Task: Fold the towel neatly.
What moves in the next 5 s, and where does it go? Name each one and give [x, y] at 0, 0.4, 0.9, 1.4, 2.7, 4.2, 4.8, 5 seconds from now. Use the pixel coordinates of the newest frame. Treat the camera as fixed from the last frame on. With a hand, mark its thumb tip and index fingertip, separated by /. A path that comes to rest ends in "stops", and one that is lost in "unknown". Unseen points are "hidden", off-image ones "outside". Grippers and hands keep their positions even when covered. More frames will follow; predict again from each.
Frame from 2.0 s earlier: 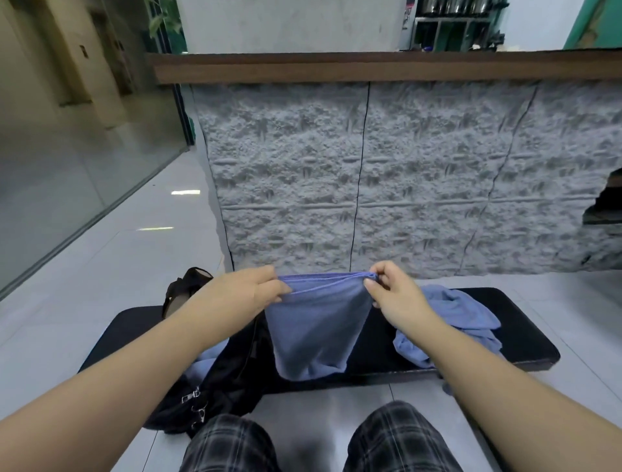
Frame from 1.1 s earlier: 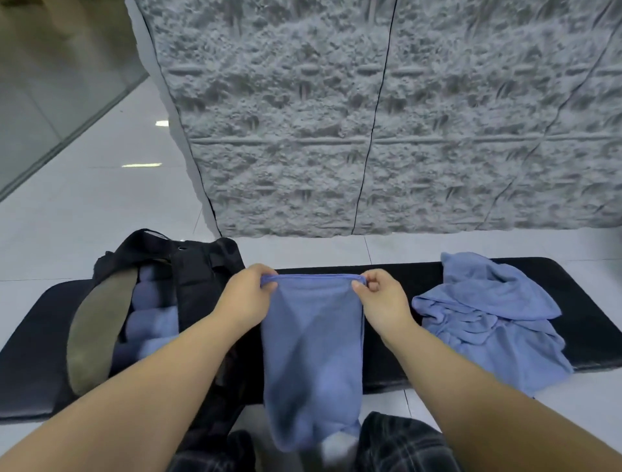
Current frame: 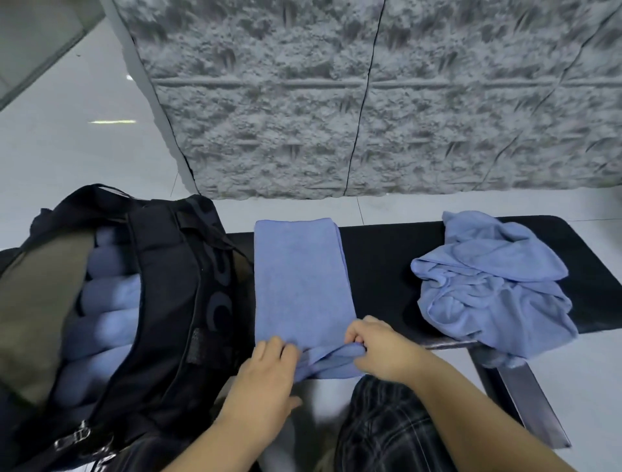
blue towel: [303, 297] [302, 300] [301, 302] [303, 303] [302, 300] [300, 283] [298, 277] [298, 273]
left hand: [299, 432]/[295, 373] [253, 391]/[271, 370] [252, 381]/[264, 358] [287, 369]/[254, 361] [277, 364]/[271, 359] [260, 350]/[280, 333] [276, 337]/[289, 321] [283, 325]/[290, 311]
right hand: [358, 354]/[348, 347] [356, 360]/[354, 349] [370, 352]/[366, 342] [346, 344]/[357, 357] [348, 356]/[350, 361] [341, 319]/[332, 312] [338, 310]/[328, 310] [322, 328]/[323, 307]

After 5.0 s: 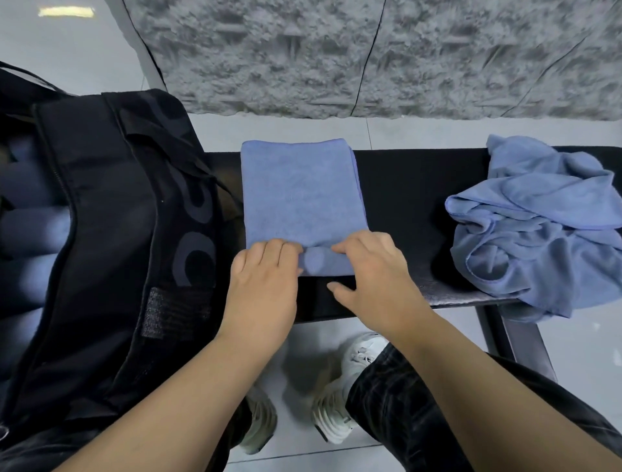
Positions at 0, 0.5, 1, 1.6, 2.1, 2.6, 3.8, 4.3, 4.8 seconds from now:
blue towel: [303, 208] [307, 223] [309, 225] [311, 221] [320, 250] [321, 242] [327, 251] [317, 241] [326, 223]
left hand: [283, 274]/[292, 256] [284, 251]/[298, 251] [300, 307]/[310, 275] [288, 273]/[304, 247] [312, 267]/[313, 256] [302, 285]/[319, 269] [320, 264]/[298, 247] [293, 259]/[292, 229] [298, 248]/[272, 201]
right hand: [332, 278]/[333, 253] [331, 271]/[337, 265] [328, 259]/[340, 254] [319, 268]/[329, 238] [339, 267]/[357, 282] [341, 242]/[352, 246] [354, 248]/[345, 242] [334, 257]/[321, 216] [318, 234]/[326, 212]

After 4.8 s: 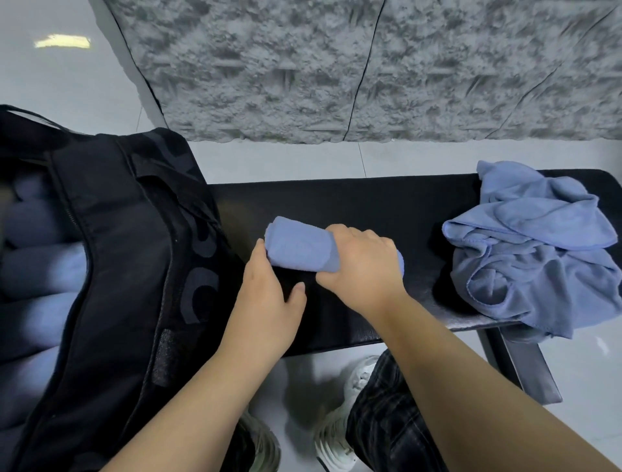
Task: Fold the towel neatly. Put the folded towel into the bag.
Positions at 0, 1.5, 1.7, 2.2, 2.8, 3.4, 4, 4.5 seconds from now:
blue towel: [328, 251] outside outside [36, 197] [62, 178] [66, 177] [59, 170] [91, 171]
black duffel bag: [97, 292] [97, 292] [79, 319] [93, 312] [50, 319] [9, 323] outside [43, 317]
left hand: [303, 279]/[276, 232] outside outside outside outside outside outside [84, 226]/[90, 160]
right hand: [321, 263]/[328, 241] outside outside/[13, 128] [103, 221]/[62, 170] [116, 191]/[92, 153] [86, 184]/[87, 159] [119, 222]/[98, 165] [167, 235]/[159, 221]

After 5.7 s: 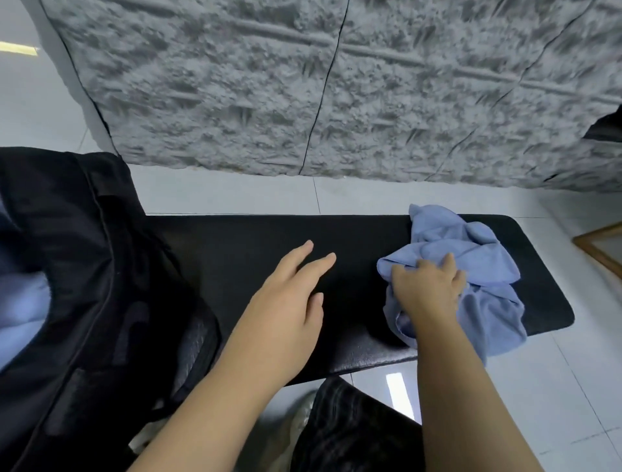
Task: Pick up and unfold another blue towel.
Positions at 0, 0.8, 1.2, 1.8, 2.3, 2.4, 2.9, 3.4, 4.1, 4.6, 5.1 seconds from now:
blue towel: [452, 274] [386, 224] [349, 229] [318, 231] [313, 240] [309, 246] [274, 278] [249, 271] [243, 282] [228, 283] [232, 289]
left hand: [321, 288]/[340, 244] [287, 284]/[281, 216] [245, 265]/[241, 269] [259, 278]/[281, 233] [280, 269]/[284, 265] [284, 264]/[285, 268] [274, 271]/[271, 218] [203, 220]/[213, 216] [241, 241]/[248, 245] [273, 259]/[280, 204] [220, 234]/[235, 217]
right hand: [402, 268]/[419, 261] [274, 257]/[268, 233] [267, 261]/[254, 255] [271, 279]/[261, 246] [269, 269]/[246, 245] [276, 271]/[257, 258] [287, 239]/[291, 259] [313, 253]/[302, 250] [277, 255]/[284, 259] [285, 244]/[277, 234] [322, 248]/[323, 262]

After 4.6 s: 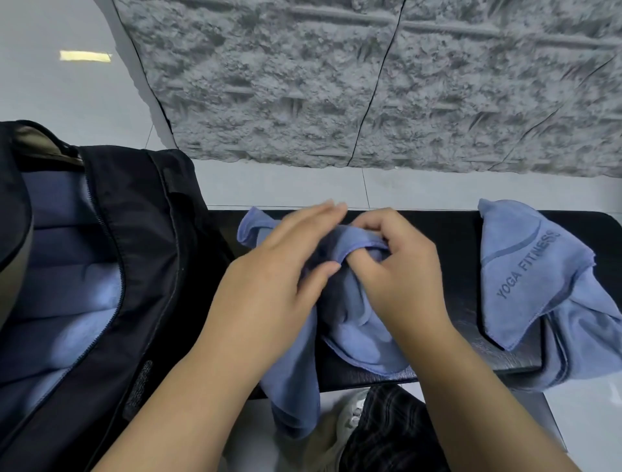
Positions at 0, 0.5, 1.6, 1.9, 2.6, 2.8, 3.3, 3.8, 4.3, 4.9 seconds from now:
blue towel: [330, 307] [317, 303] [322, 319] [324, 320] [323, 320] [323, 320] [355, 295] [459, 305] hidden hidden
left hand: [341, 262]/[351, 202] [285, 233]/[302, 216] [316, 249]/[345, 244] [316, 259]/[320, 247] [321, 251]/[318, 251] [317, 251]/[316, 251] [314, 268]/[288, 261] [229, 381]/[187, 393] unknown
right hand: [351, 244]/[344, 234] [385, 248]/[386, 263] [333, 248]/[333, 268] [322, 252]/[307, 253] [325, 253]/[310, 245] [323, 255]/[306, 251] [430, 176]/[419, 188] outside unknown

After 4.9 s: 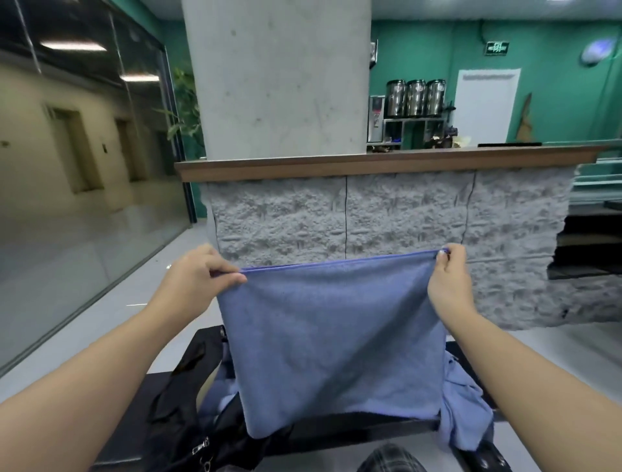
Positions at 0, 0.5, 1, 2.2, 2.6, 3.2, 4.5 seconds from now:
blue towel: [335, 341] [343, 344] [325, 362] [310, 378] [332, 365] [306, 378] [293, 396]
left hand: [242, 277]/[242, 277] [225, 261]/[213, 282] [269, 302]/[290, 289] [292, 297]/[296, 286] [304, 350]/[263, 346] [267, 301]/[246, 317] [266, 354]/[250, 355]
right hand: [445, 248]/[438, 255] [441, 236]/[439, 247] [361, 273]/[356, 276] [308, 272]/[306, 272] [339, 274]/[335, 273] [346, 287]/[342, 288] [323, 327]/[323, 329]

